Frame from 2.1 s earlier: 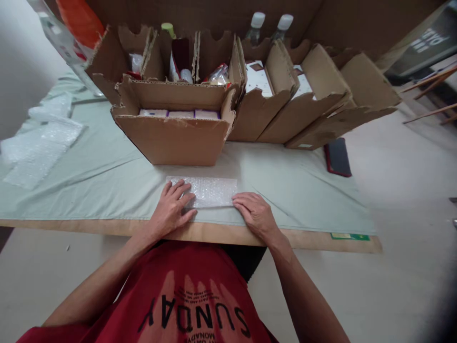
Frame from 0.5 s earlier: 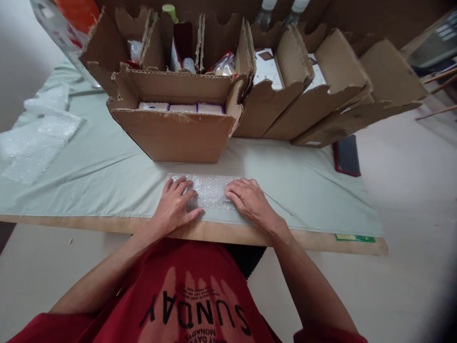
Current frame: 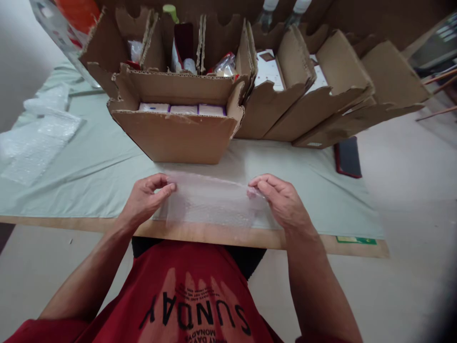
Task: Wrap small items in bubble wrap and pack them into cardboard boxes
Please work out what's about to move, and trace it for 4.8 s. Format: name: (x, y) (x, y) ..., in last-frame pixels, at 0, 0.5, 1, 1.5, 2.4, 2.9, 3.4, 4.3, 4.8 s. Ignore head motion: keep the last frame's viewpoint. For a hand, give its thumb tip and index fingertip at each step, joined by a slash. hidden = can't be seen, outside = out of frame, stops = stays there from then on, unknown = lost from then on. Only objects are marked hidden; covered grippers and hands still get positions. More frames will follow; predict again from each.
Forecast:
folded bubble wrap sheet: (208, 198) (206, 202) (203, 197) (201, 196) (202, 209) (209, 205) (205, 203) (219, 218) (208, 201)
left hand: (175, 185)/(173, 188) (170, 183)/(168, 178) (197, 204)/(201, 186) (209, 215)/(210, 189) (175, 237)/(185, 220) (170, 205)/(170, 208) (172, 198)/(168, 199) (216, 183)/(226, 176) (173, 196)/(173, 183)
right hand: (258, 182)/(249, 187) (242, 188)/(248, 172) (202, 206)/(200, 186) (209, 210)/(209, 188) (240, 241)/(233, 240) (249, 208)/(246, 208) (236, 196)/(239, 194) (231, 240)/(221, 227) (246, 201)/(239, 194)

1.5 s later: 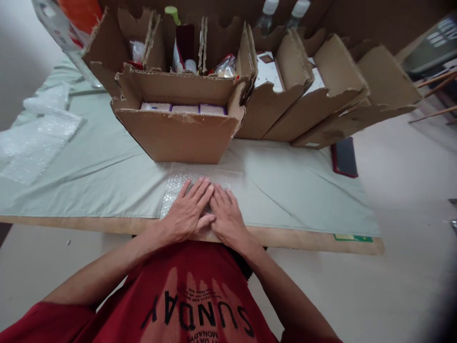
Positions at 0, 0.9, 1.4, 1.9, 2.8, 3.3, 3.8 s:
folded bubble wrap sheet: (202, 195) (203, 208) (211, 204) (206, 202) (220, 216) (210, 199) (206, 190)
left hand: (210, 214)/(211, 188) (176, 235)/(186, 218) (172, 204)/(172, 206) (173, 196)/(169, 198) (217, 182)/(227, 176) (174, 195)/(175, 182) (183, 201)/(188, 192)
right hand: (210, 209)/(210, 187) (241, 239)/(234, 238) (250, 207)/(247, 207) (237, 195)/(240, 193) (232, 238)/(223, 226) (247, 200)/(240, 193) (237, 202)/(231, 194)

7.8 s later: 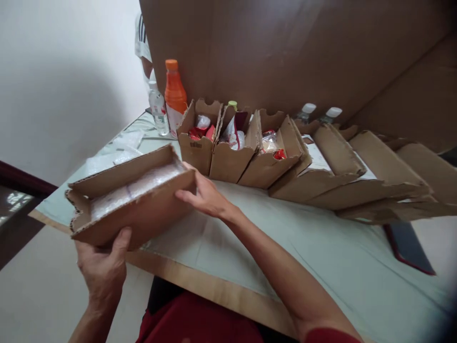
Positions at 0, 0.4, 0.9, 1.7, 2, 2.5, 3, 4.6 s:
cardboard box of purple and white packs: (134, 202) (137, 167) (163, 136) stops
cardboard box of red snack packets: (418, 186) (418, 186) (418, 186) (418, 186) (418, 186) (435, 193) (428, 185) (428, 185)
right hand: (174, 194)/(178, 163) (161, 166)/(166, 148) (225, 223)/(219, 217) (375, 232)/(382, 225) (394, 221)/(407, 214) (456, 185)/outside (415, 177)/(433, 187) (369, 173)/(371, 176)

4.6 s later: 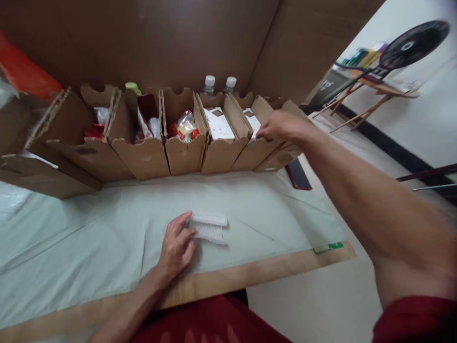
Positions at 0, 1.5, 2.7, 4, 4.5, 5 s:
small bubble wrap piece: (209, 229) (203, 252) stops
small bubble wrap piece: hidden (200, 237) (191, 235) (184, 243) stops
small bubble wrap piece: hidden (211, 140) (181, 218) hidden hidden hidden
small bubble wrap piece: hidden hidden (181, 127) (175, 218) stops
bubble wrap piece: (155, 127) (155, 127) (155, 127) (155, 122) (130, 235) (154, 232)
left hand: (188, 237)/(196, 235) (180, 244)/(187, 233) (189, 249)/(181, 217) (162, 233)/(166, 226) (116, 256)/(75, 239) (139, 240)/(145, 228)
right hand: (259, 131)/(261, 134) (219, 135)/(219, 141) (189, 120)/(186, 123) (145, 122)/(149, 120) (146, 215)/(147, 217) (92, 105)/(95, 108)

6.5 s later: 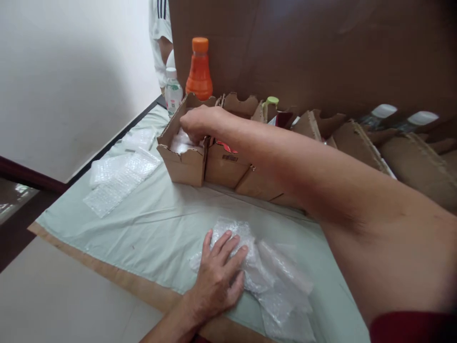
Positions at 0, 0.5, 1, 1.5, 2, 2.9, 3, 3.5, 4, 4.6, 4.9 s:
folded bubble wrap sheet: (184, 141) (290, 114) (253, 251) (265, 262) (142, 218) (118, 171) (115, 170) (108, 178) (121, 170) stops
small bubble wrap piece: (291, 327) (291, 327) (280, 319) (269, 311) (162, 274) hidden hidden hidden hidden hidden hidden
small bubble wrap piece: (287, 270) (287, 270) (292, 275) (298, 281) (183, 219) hidden hidden hidden hidden hidden hidden
left hand: (235, 269)/(248, 250) (237, 277)/(243, 247) (243, 279)/(242, 255) (251, 272)/(244, 239) (142, 236)/(126, 212) (125, 177)/(103, 161) (123, 177)/(97, 161) (95, 184)/(90, 170) (137, 181)/(128, 163) (176, 230)/(161, 208) (249, 290)/(257, 266)
right hand: (176, 134)/(184, 135) (345, 139)/(342, 148) (263, 315)/(263, 299) (280, 296)/(282, 259) (169, 242)/(180, 204) (146, 192)/(143, 175) (148, 196)/(146, 178) (151, 215)/(147, 202) (159, 227)/(155, 217) (229, 295)/(217, 280) (242, 341)/(236, 317)

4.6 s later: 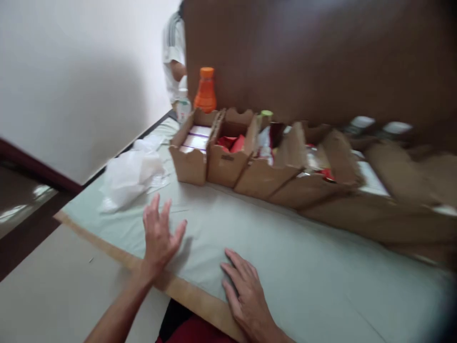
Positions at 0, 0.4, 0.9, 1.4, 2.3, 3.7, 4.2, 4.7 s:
folded bubble wrap sheet: (129, 176) (129, 176) (129, 176) (129, 176) (129, 176) (129, 176) (128, 172) (203, 215)
cardboard box of red snack packets: outside outside outside outside outside (348, 242) stops
left hand: (181, 217)/(170, 196) (244, 276)/(251, 253) (248, 281)/(250, 264) (249, 282)/(246, 262) (366, 319)/(353, 270) (183, 244)/(189, 230) (138, 191)/(113, 173) (201, 239)/(199, 222)
right hand: (225, 279)/(215, 265) (236, 320)/(231, 300) outside outside outside unknown

